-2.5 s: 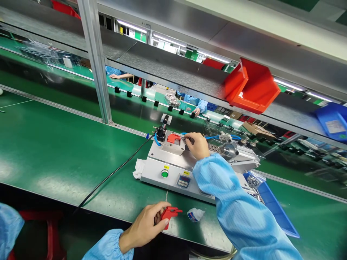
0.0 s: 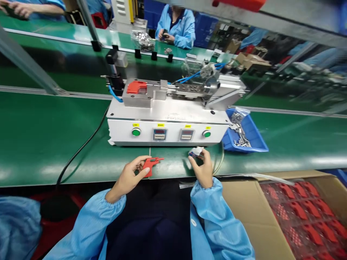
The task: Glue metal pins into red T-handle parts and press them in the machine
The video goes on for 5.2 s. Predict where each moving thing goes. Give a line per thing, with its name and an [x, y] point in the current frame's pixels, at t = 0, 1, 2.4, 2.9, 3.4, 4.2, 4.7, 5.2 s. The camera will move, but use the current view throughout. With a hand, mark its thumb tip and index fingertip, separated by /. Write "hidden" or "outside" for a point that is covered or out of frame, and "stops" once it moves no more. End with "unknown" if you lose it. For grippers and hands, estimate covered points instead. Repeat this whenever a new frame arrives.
right hand: [190, 155]/[196, 147] [233, 140]/[233, 138] [229, 138]/[227, 137] [227, 136]/[224, 132] [229, 134]/[226, 134] [227, 136]/[224, 131] stops

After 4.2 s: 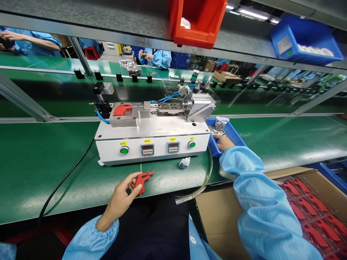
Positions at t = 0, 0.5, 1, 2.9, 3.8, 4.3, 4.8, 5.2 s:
red plastic T-handle part: [122, 110] [122, 110] [122, 110] [122, 110] [120, 87] [141, 179] [146, 180] [147, 182]
red plastic T-handle part: [142, 180] [142, 180] [142, 180] [140, 178] [101, 165] [127, 102] [127, 104] [123, 108]
left hand: [140, 183]/[142, 174] [140, 183]/[142, 174] [140, 183]/[142, 174] [138, 179]/[139, 172] [102, 168]/[104, 157] [120, 105]/[122, 100] [127, 108]/[126, 109] [123, 147]/[125, 146]
right hand: [211, 143]/[208, 139] [211, 142]/[206, 138] [211, 142]/[207, 138] [221, 129]/[216, 127] [127, 89]/[127, 91] [150, 173]/[147, 177] [153, 176]/[147, 179] [190, 149]/[185, 144]

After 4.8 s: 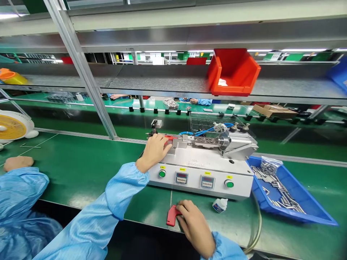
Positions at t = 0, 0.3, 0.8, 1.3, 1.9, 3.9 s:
red plastic T-handle part: [173, 214] [175, 217] [175, 217] [170, 211] [108, 170] hidden
left hand: [168, 142]/[167, 142] [160, 174]/[161, 173] [158, 175]/[157, 175] [169, 211]/[170, 200] [108, 173]/[112, 168] unknown
right hand: [180, 213]/[174, 214] [224, 193]/[218, 185] [230, 187]/[227, 187] [195, 216]/[191, 217] [185, 215]/[183, 214] [247, 177]/[252, 180]

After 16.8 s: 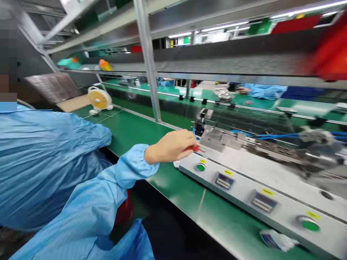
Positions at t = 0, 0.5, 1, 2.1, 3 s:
red plastic T-handle part: [195, 148] [152, 143] [125, 140] stops
red plastic T-handle part: hidden hidden [210, 228] [199, 209] [199, 209]
small white glue bottle with blue label: [277, 240] [277, 240] [277, 240] [227, 218] [245, 244]
left hand: [190, 147]/[192, 146] [141, 137]/[141, 136] [209, 229]/[207, 226] [202, 207]/[198, 209] [200, 209]/[197, 211]

